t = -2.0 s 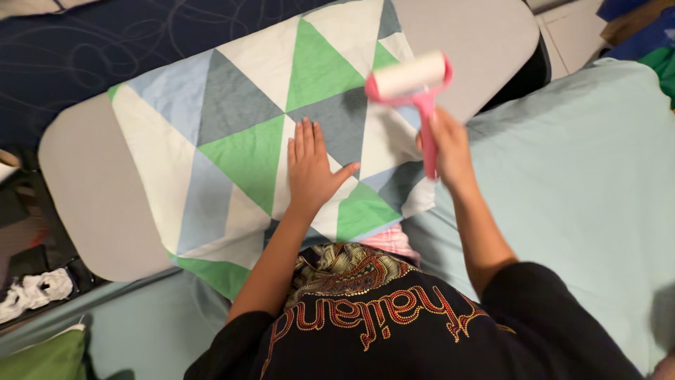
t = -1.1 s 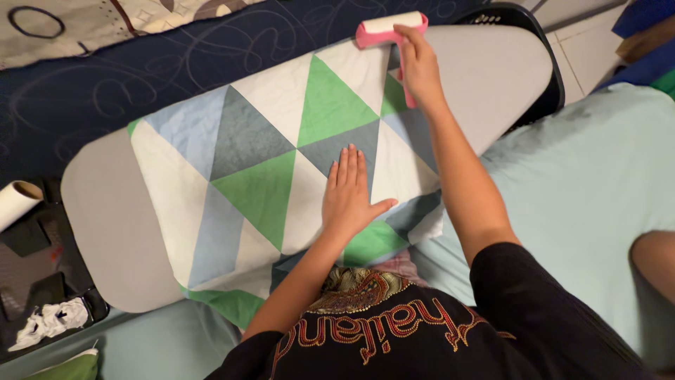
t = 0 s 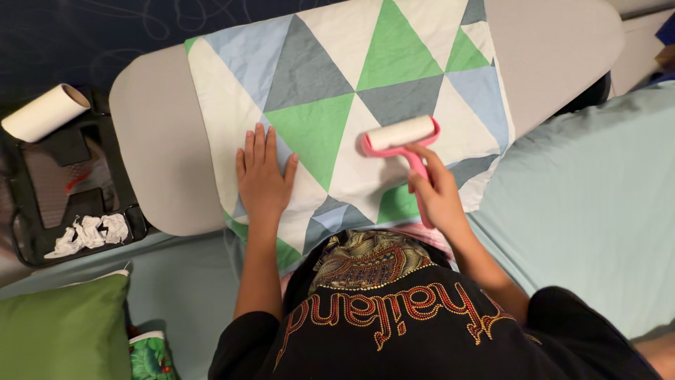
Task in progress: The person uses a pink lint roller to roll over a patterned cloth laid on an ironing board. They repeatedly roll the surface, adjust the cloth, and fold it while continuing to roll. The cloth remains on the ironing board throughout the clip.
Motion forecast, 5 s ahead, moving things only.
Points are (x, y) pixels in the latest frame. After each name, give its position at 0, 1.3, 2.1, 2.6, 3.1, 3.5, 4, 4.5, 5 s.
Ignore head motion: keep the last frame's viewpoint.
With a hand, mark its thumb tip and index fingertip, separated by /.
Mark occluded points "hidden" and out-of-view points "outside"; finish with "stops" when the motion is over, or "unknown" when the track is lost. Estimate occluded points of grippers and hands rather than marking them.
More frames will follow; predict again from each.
pink lint roller: (406, 149) (376, 99) (397, 123) (402, 128) (420, 159) (483, 151) (385, 135) (382, 132) (371, 129)
right hand: (412, 175)/(408, 148) (397, 115)/(388, 93) (416, 138)/(407, 118) (420, 149)/(409, 127) (449, 167)/(432, 151) (515, 167)/(511, 125) (411, 136)/(400, 124) (405, 132)/(397, 124) (390, 127)/(388, 119)

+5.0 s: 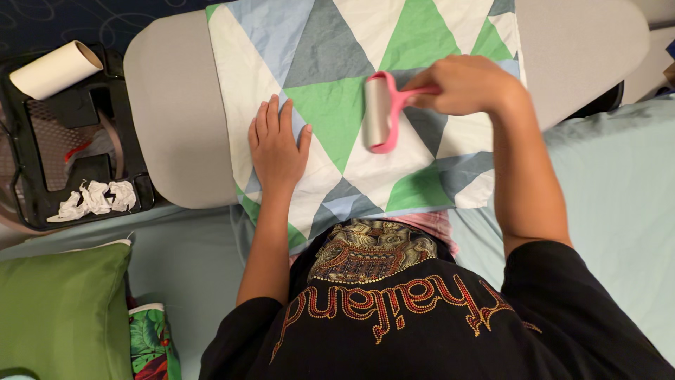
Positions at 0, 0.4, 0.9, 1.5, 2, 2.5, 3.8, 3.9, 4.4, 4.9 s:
pink lint roller: (393, 106) (335, 107) (494, 95) (365, 126) (260, 174) (203, 23) (266, 82) (261, 38) (274, 69) (259, 124)
triangle-patterned cloth: (366, 107) (369, 108) (369, 106) (369, 111) (359, 105) (352, 109) (351, 109) (351, 106) (355, 111) (359, 107)
left hand: (308, 127)/(288, 102) (308, 127)/(288, 102) (305, 129)/(285, 104) (237, 173)/(226, 180) (228, 177)/(216, 179) (228, 180)/(222, 182) (224, 187)/(218, 183) stops
right hand: (415, 104)/(411, 96) (348, 105)/(346, 95) (515, 91)/(521, 85) (403, 136)/(392, 139) (271, 187)/(271, 195) (202, 11)/(191, 29) (270, 86)/(264, 109) (263, 37)/(256, 61) (287, 89)/(278, 104) (269, 134)/(262, 153)

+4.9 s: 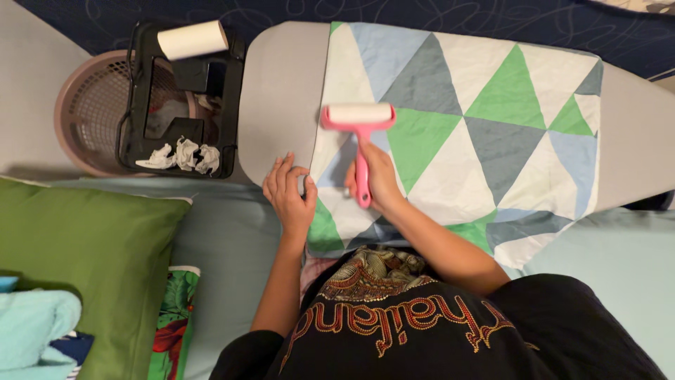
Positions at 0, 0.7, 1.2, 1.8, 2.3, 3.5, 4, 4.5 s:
pink lint roller: (361, 129) (486, 63) (662, 151) (669, 203) (636, 201) (369, 26) (406, 44) (408, 173)
left hand: (310, 178)/(305, 173) (308, 181)/(303, 173) (336, 111)/(320, 113) (328, 171)/(327, 169) (320, 188)/(313, 195) (327, 176)/(317, 189) (327, 180)/(316, 192) (325, 182)/(321, 191)
right hand: (368, 139)/(353, 154) (457, 105)/(463, 96) (610, 151)/(625, 158) (608, 212)/(630, 213) (614, 218)/(601, 225) (370, 15)/(363, 33) (420, 59)/(405, 76) (412, 186)/(401, 191)

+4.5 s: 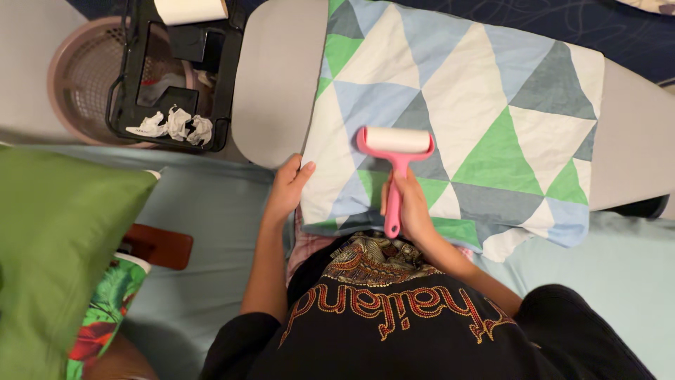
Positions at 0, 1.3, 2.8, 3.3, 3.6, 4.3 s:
pink lint roller: (398, 158) (470, 186) (495, 201) (537, 42) (572, 20) (530, 207)
triangle-patterned cloth: (448, 129) (458, 127) (446, 128) (446, 125) (444, 123) (426, 133)
left hand: (313, 164)/(308, 174) (421, 168)/(395, 104) (451, 191)/(438, 119) (452, 190)/(436, 121) (455, 189)/(437, 120) (476, 193)/(466, 132)
right hand: (401, 171)/(389, 177) (481, 205)/(457, 207) (500, 218)/(478, 224) (550, 36)/(528, 52) (570, 32)/(549, 44) (523, 226)/(553, 213)

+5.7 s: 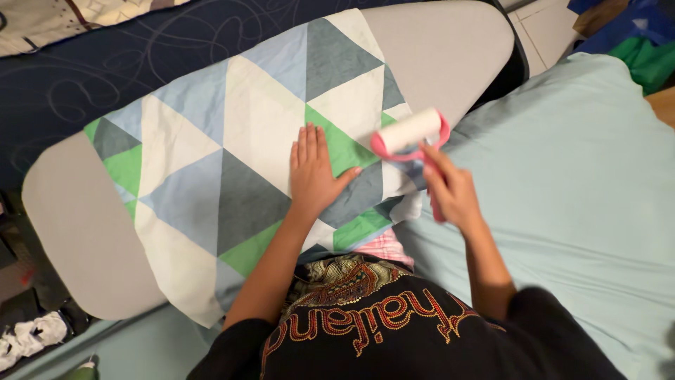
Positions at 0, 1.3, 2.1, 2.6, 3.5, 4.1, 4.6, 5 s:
pink lint roller: (417, 149) (382, 3) (407, 51) (439, 90) (215, 259) (149, 229) (96, 110) (142, 138)
triangle-patterned cloth: (258, 158) (270, 160) (271, 161) (269, 151) (272, 166) (269, 169) (260, 169) (263, 168)
left hand: (359, 169)/(317, 128) (308, 170)/(275, 138) (153, 205)/(141, 217) (173, 254)/(175, 256) (161, 269)/(167, 268) (172, 271)/(177, 272) stops
right hand: (428, 170)/(423, 144) (384, 23)/outside (392, 89)/(430, 31) (426, 127)/(461, 75) (239, 265)/(214, 245) (157, 233)/(152, 223) (82, 93)/(79, 85) (163, 158)/(148, 136)

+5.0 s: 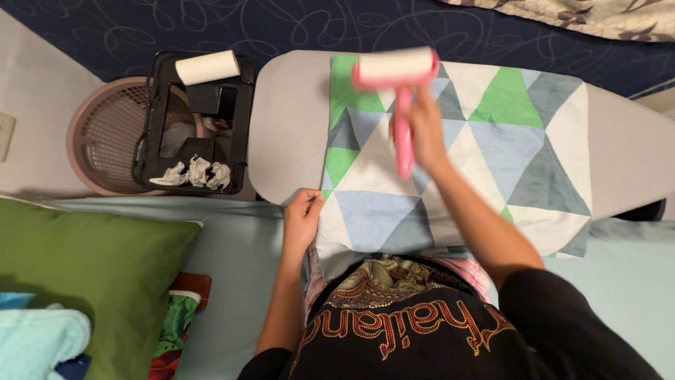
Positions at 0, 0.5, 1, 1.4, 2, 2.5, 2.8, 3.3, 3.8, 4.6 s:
pink lint roller: (400, 84) (399, 210) (402, 130) (423, 42) (470, 227) (465, 187) (469, 80) (532, 136) (492, 220) (555, 62)
triangle-patterned cloth: (451, 160) (461, 167) (462, 165) (461, 170) (461, 170) (461, 167) (457, 170) (455, 166) (451, 161) (451, 158)
left hand: (321, 196)/(319, 198) (353, 160)/(349, 134) (352, 159)/(346, 135) (353, 160)/(346, 135) (384, 155)/(377, 126) (398, 154)/(391, 126) (397, 158)/(389, 129) (395, 156)/(388, 129) (431, 156)/(425, 126) (431, 157)/(421, 127)
right hand: (405, 109)/(401, 85) (395, 238)/(399, 220) (402, 142)/(398, 127) (428, 36)/(426, 25) (465, 266)/(485, 229) (469, 208)/(467, 184) (474, 89)/(476, 66) (508, 180)/(561, 134) (479, 256)/(491, 220) (546, 95)/(581, 53)

